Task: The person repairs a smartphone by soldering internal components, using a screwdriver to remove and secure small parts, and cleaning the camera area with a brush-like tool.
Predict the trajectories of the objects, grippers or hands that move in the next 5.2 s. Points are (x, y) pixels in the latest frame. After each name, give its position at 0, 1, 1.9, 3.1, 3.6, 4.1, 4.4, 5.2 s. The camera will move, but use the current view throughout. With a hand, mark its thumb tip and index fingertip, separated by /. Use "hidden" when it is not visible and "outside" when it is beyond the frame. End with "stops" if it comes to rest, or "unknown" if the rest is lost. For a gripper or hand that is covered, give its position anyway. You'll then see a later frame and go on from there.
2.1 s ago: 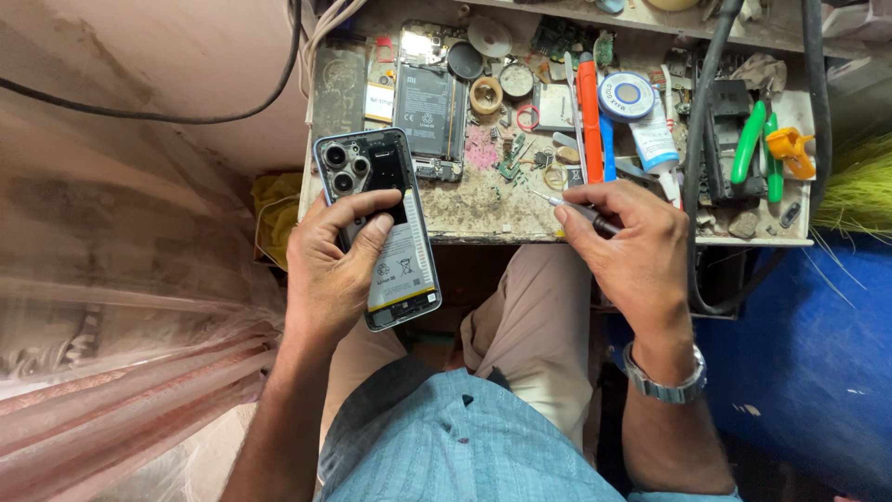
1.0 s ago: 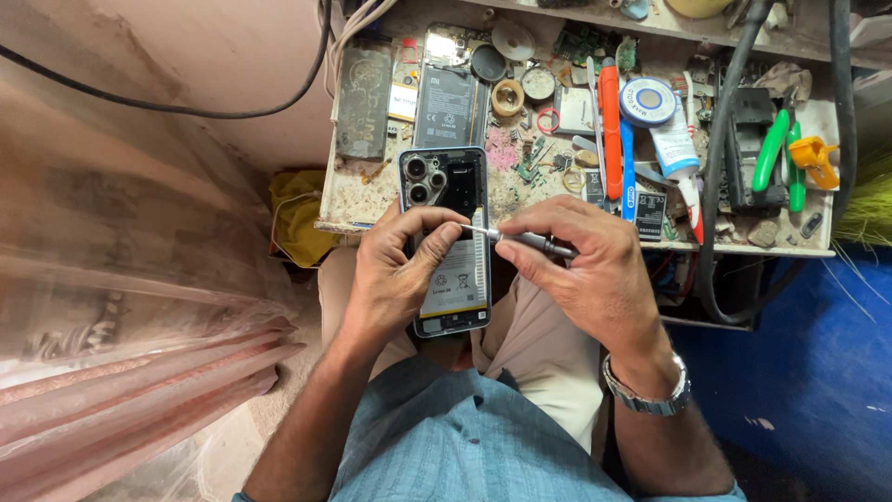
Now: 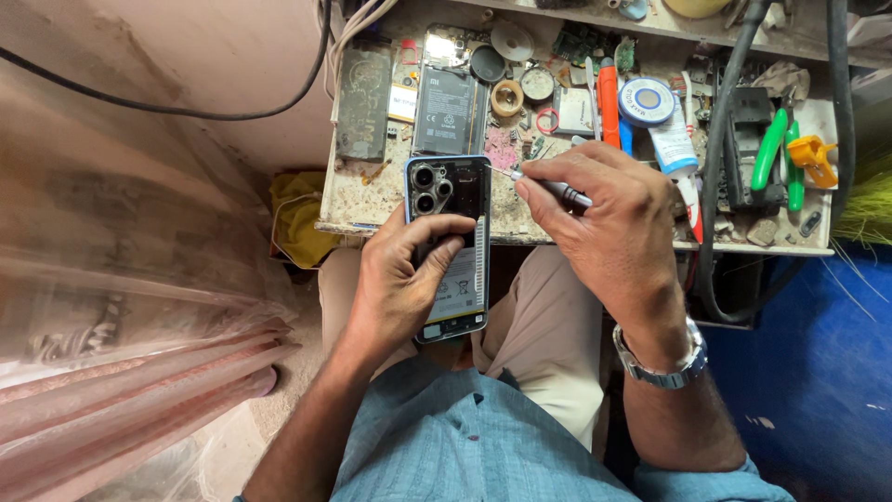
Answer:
blue smartphone with back cover removed: (447, 247) (443, 234) (446, 231) (451, 228) (442, 227) (423, 210) (487, 208) (493, 176)
small silver precision screwdriver: (549, 185) (534, 194) (539, 195) (541, 196) (534, 198) (528, 257) (537, 248) (564, 221)
left hand: (458, 243)/(467, 224) (440, 264)/(463, 224) (438, 265)/(466, 227) (439, 271)/(471, 227) (432, 261)/(462, 224) (446, 218)/(301, 120) (536, 296)/(432, 161) (476, 247)/(434, 149)
right hand: (523, 183)/(529, 165) (506, 189)/(521, 172) (509, 198)/(522, 168) (522, 192)/(530, 151) (526, 197)/(526, 173) (494, 263)/(496, 250) (499, 280)/(478, 259) (543, 211)/(525, 208)

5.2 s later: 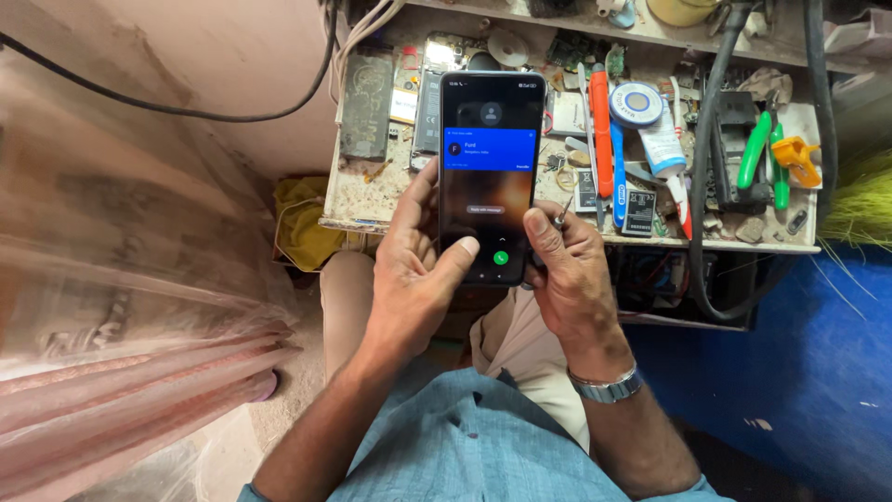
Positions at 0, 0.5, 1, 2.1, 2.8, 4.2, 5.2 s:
blue smartphone with back cover removed: (489, 180) (471, 191) (427, 254) hidden hidden (397, 179) (439, 184)
small silver precision screwdriver: (556, 223) (544, 239) (526, 272) (571, 295) (571, 297) (513, 322) (540, 308)
left hand: (472, 246)/(434, 154) (428, 200)/(434, 185) (354, 277)/(487, 234) (361, 264)/(281, 315) (354, 274)/(211, 369) (316, 185)/(444, 148) (366, 173)/(468, 146)
right hand: (536, 213)/(520, 211) (521, 234)/(503, 226) (512, 277)/(484, 270) (572, 283)/(535, 285) (563, 288)/(532, 290) (485, 286)/(466, 261) (490, 290)/(478, 268)

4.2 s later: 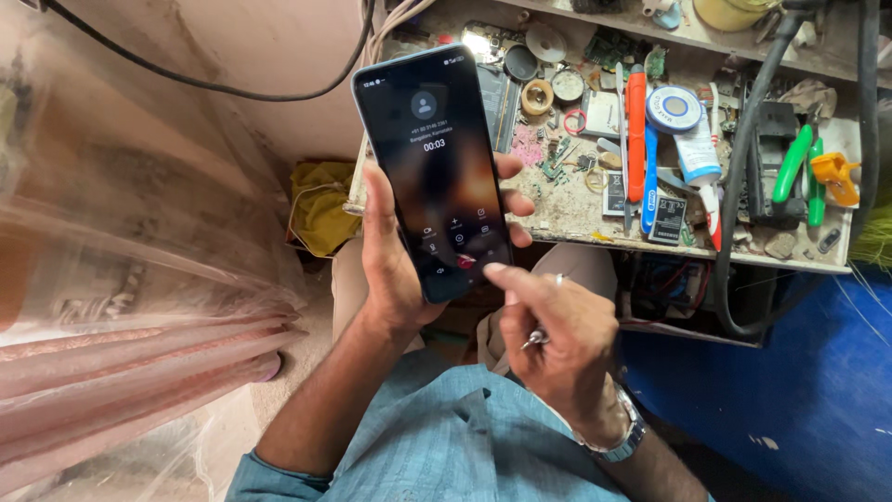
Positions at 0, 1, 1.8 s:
blue smartphone with back cover removed: (435, 176) (475, 183) (450, 215)
small silver precision screwdriver: (541, 328) (565, 315) (592, 230)
left hand: (355, 177)/(482, 148) (406, 168)/(505, 147) (453, 223)/(476, 183)
right hand: (513, 289)/(498, 263) (516, 294)/(503, 270) (575, 236)/(583, 192)

